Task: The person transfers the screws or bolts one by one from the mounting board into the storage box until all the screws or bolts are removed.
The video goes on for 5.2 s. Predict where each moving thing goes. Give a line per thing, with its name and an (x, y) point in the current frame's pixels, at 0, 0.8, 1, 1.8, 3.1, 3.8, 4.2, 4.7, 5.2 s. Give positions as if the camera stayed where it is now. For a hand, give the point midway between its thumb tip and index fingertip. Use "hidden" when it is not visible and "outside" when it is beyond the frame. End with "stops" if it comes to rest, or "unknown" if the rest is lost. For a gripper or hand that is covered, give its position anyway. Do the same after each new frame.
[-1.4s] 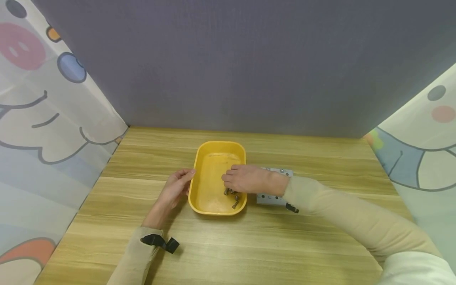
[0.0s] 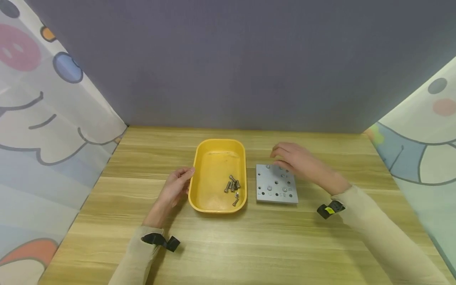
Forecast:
small silver bolt: (283, 175) (283, 175) (283, 175) (283, 175) (283, 175) (281, 174) (272, 170) (259, 168) (246, 169)
right hand: (274, 162) (290, 169) (290, 173) (285, 180) (286, 178) (282, 172) (273, 169) (258, 169) (245, 170)

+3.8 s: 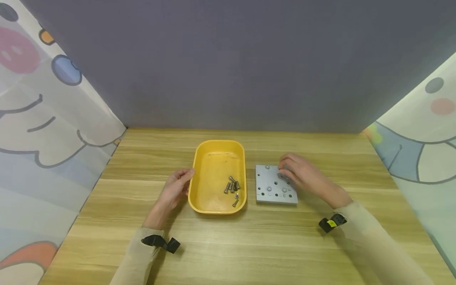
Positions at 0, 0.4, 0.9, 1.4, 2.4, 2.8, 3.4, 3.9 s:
small silver bolt: (280, 174) (271, 170) (258, 169) (246, 170) (230, 175) hidden hidden hidden
right hand: (281, 172) (272, 169) (258, 169) (245, 171) (232, 180) (229, 180) (225, 183) (222, 188)

